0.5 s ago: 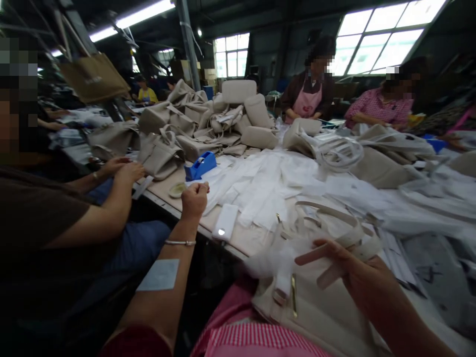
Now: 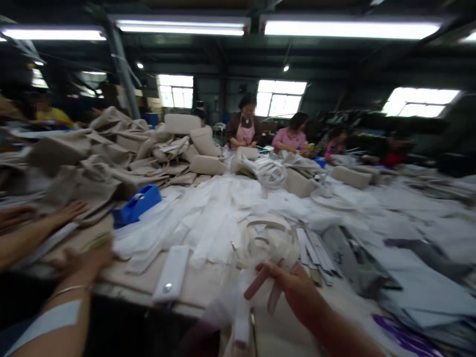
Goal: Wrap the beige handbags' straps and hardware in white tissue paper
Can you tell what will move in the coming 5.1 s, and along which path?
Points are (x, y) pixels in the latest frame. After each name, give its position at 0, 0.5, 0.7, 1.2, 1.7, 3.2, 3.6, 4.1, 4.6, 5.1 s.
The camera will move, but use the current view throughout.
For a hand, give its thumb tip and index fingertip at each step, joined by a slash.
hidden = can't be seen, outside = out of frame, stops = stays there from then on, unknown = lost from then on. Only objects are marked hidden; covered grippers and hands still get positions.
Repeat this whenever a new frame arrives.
beige leather strap: (269, 250) (278, 247) (281, 252) (284, 252) (306, 244) (297, 246) (296, 246) (295, 246) (292, 247) (289, 247)
white tissue paper sleeve: (227, 302) (227, 302) (227, 302) (243, 271) (239, 298) (238, 300) (239, 300) (238, 300) (238, 297) (237, 294)
right hand: (266, 261)/(260, 269) (270, 254)/(265, 259) (271, 263)/(261, 261) (278, 269)/(268, 257) (301, 245)/(286, 243) (290, 249)/(283, 252) (288, 249)/(281, 252) (289, 248)/(283, 252) (284, 250)/(281, 257) (283, 251)/(280, 260)

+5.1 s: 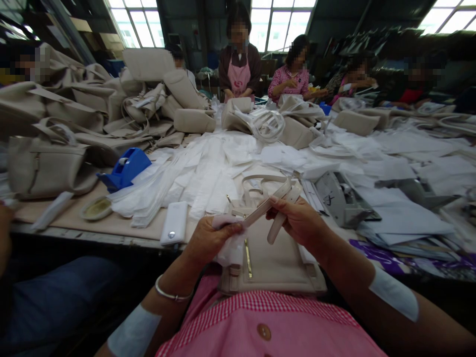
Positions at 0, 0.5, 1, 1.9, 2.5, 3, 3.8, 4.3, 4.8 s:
beige leather strap: (277, 193) (269, 202) (262, 201) (261, 202) (259, 202) (258, 200) (256, 206) (261, 203) (257, 207)
white tissue paper sleeve: (229, 238) (231, 233) (228, 227) (231, 216) (227, 231) (232, 233) (228, 256) (238, 232) (234, 236)
left hand: (242, 227)/(243, 225) (246, 225)/(248, 230) (243, 224)/(246, 228) (244, 210)/(245, 215) (231, 221)/(232, 223) (243, 233)/(240, 234) (243, 234)/(242, 238) (240, 225)/(243, 224) (237, 228)/(239, 230)
right hand: (270, 198)/(267, 206) (252, 219)/(246, 212) (249, 212)/(241, 209) (253, 220)/(236, 236) (274, 178)/(249, 195) (281, 171)/(248, 186) (279, 177)/(250, 187) (250, 217)/(227, 216) (275, 186)/(251, 185)

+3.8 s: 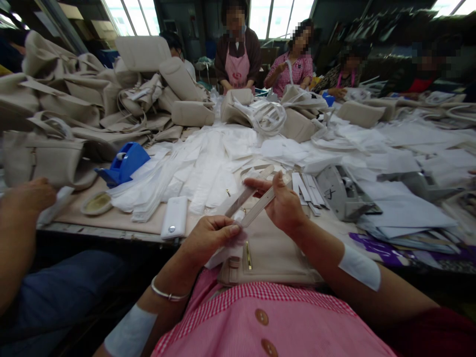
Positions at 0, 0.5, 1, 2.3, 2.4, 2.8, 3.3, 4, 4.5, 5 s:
beige leather strap: (255, 200) (260, 197) (256, 201) (249, 196) (245, 199) (245, 202) (247, 205) (246, 204) (247, 199) (246, 193)
white tissue paper sleeve: (227, 250) (237, 226) (234, 230) (223, 231) (223, 232) (225, 235) (228, 234) (238, 215) (239, 208) (240, 204)
left hand: (242, 229)/(241, 232) (239, 219)/(242, 218) (236, 223)/(238, 224) (223, 221)/(226, 221) (223, 220)/(226, 219) (227, 223)/(230, 224) (228, 220)/(231, 225) (234, 212)/(236, 216) (235, 207)/(236, 212) (237, 204)/(239, 209)
right hand: (279, 170)/(249, 181) (249, 212)/(226, 210) (275, 180)/(251, 179) (258, 174)/(230, 176) (256, 174)/(230, 179) (257, 175)/(231, 177) (256, 180)/(233, 184) (252, 193)/(239, 197) (257, 198)/(253, 200) (252, 209)/(250, 211)

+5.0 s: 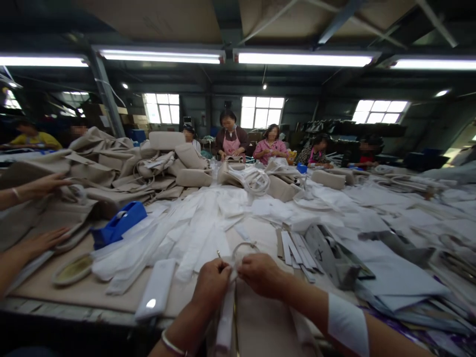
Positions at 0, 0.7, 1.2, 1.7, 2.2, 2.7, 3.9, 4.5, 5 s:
beige leather strap: (238, 254) (238, 261) (241, 252) (242, 253) (236, 254) (238, 252) (244, 254) (239, 255) (226, 279)
white tissue paper sleeve: (232, 266) (237, 268) (239, 260) (242, 261) (236, 257) (238, 257) (245, 257) (240, 257) (222, 288)
left hand: (229, 266)/(231, 272) (235, 263)/(236, 265) (236, 258)/(231, 242) (240, 259)/(236, 247) (239, 258)/(233, 244) (239, 256)/(233, 239) (243, 257)/(242, 264) (243, 255)/(240, 263) (236, 252)/(239, 260)
right hand: (244, 273)/(241, 274) (243, 254)/(233, 249) (254, 253)/(248, 249) unknown

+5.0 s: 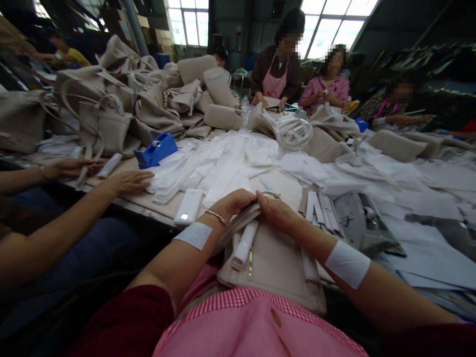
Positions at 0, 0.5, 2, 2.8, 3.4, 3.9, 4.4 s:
beige leather strap: (244, 215) (237, 217) (257, 214) (237, 212) (256, 208) (264, 202) (262, 202)
white tissue paper sleeve: (239, 221) (231, 224) (257, 216) (230, 219) (253, 212) (262, 204) (264, 200)
left hand: (258, 196)/(259, 204) (229, 231)/(216, 239) (253, 224)/(254, 232) (214, 226)/(210, 230) (244, 229)/(234, 238) (252, 221)/(241, 231) (256, 220)/(249, 232)
right hand: (265, 209)/(255, 192) (266, 203)/(262, 200) (264, 222)/(255, 205) (286, 180)/(279, 178) (285, 175)/(278, 175) (292, 178)/(278, 176) (259, 201)/(254, 198)

